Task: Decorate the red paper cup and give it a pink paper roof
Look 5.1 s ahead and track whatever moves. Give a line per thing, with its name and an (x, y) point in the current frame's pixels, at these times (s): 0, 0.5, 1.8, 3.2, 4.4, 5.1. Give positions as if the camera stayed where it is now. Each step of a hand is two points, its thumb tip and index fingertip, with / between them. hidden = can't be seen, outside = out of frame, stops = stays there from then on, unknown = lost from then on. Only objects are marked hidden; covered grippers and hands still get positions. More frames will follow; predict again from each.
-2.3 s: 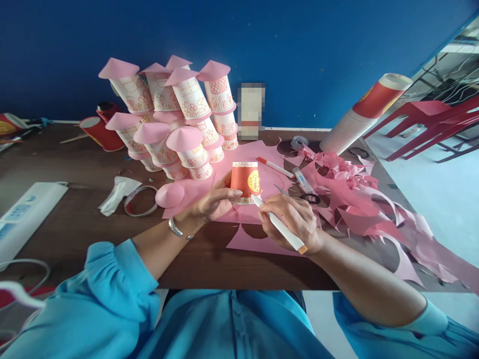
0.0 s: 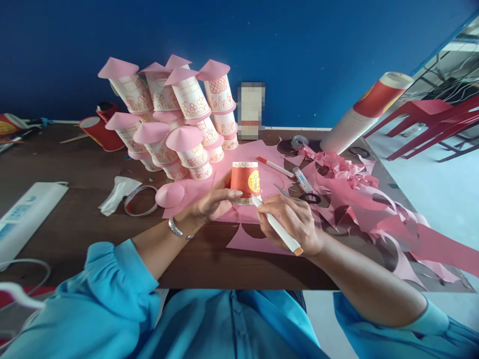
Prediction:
left hand: (240, 195)/(237, 193) (244, 194)/(240, 191) (244, 193)/(243, 185) (239, 181)/(243, 179) (234, 172)/(245, 172) unknown
right hand: (262, 211)/(259, 215) (262, 211)/(259, 215) (263, 211)/(260, 216) (263, 207)/(259, 204) (254, 216)/(251, 215) (256, 214)/(254, 215)

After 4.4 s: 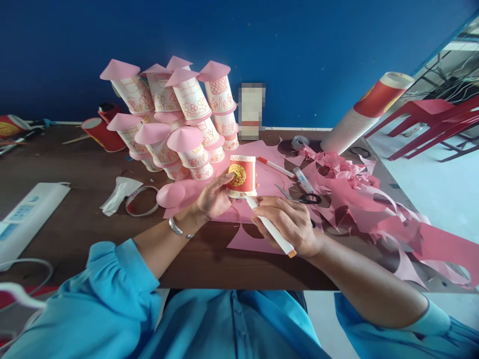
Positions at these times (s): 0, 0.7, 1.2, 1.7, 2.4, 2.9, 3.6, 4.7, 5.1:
white marker with orange end: (272, 228) (274, 228) (277, 222) (277, 225) (276, 216) (275, 208) (279, 188) (278, 221) (278, 221)
right hand: (255, 216)/(252, 215) (256, 214)/(254, 215) (261, 210)/(258, 209) (261, 213)/(258, 210) (261, 210)/(256, 200) (265, 203)/(256, 190) (267, 191)/(265, 174) (264, 211)/(260, 212) (264, 211)/(259, 214)

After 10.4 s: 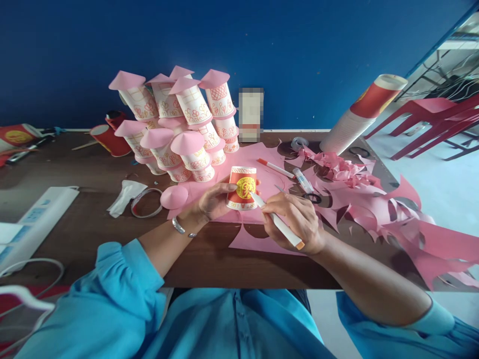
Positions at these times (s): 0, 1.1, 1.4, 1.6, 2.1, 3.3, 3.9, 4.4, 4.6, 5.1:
white marker with orange end: (278, 222) (277, 221) (276, 219) (273, 216) (279, 192) (275, 185) (276, 226) (272, 225) (273, 223) (274, 219)
left hand: (239, 186)/(255, 180) (236, 179)/(253, 175) (236, 182)/(252, 174) (238, 185)/(252, 169) (244, 187)/(253, 166) (235, 180)/(244, 175) (238, 180)/(250, 174) (241, 186)/(249, 171) (244, 190)/(248, 177) (243, 189)/(245, 164)
right hand: (264, 211)/(259, 214) (263, 211)/(256, 211) (262, 211)/(256, 209) (262, 210)/(255, 207) (264, 199)/(259, 185) (256, 194)/(262, 178) (256, 232)/(250, 209) (258, 215)/(254, 214) (260, 213)/(256, 210) (262, 212)/(253, 206)

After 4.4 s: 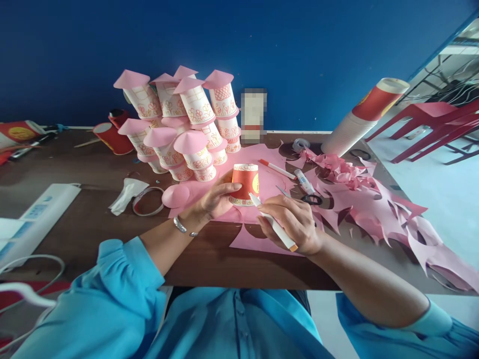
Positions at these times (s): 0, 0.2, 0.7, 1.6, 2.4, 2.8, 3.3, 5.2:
white marker with orange end: (274, 224) (275, 223) (276, 219) (273, 220) (275, 222) (274, 224) (274, 224) (278, 204)
left hand: (243, 185)/(251, 171) (246, 190)/(250, 177) (245, 189)/(247, 164) (248, 191)/(252, 168) (238, 180)/(244, 178) (240, 179)/(248, 168) (240, 182)/(247, 173) unknown
right hand: (260, 215)/(257, 214) (261, 213)/(258, 210) (264, 212)/(255, 206) (259, 215)/(256, 207) (260, 215)/(258, 210) (259, 215)/(258, 212) (260, 213)/(258, 214) (265, 207)/(257, 192)

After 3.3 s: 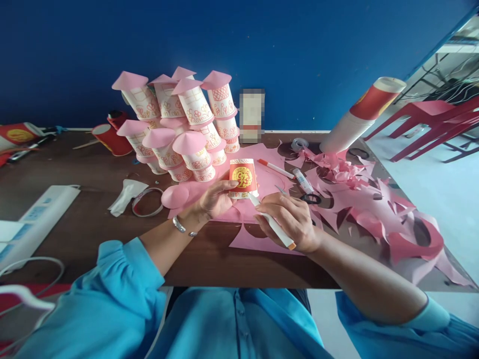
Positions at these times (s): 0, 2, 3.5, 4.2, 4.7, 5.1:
white marker with orange end: (273, 223) (277, 203) (269, 186) (276, 206) (277, 217) (278, 226)
right hand: (259, 213)/(257, 214) (264, 207)/(255, 192) (253, 197)/(257, 179) (264, 210)/(257, 190) (262, 210)/(256, 202) (258, 218)/(256, 214)

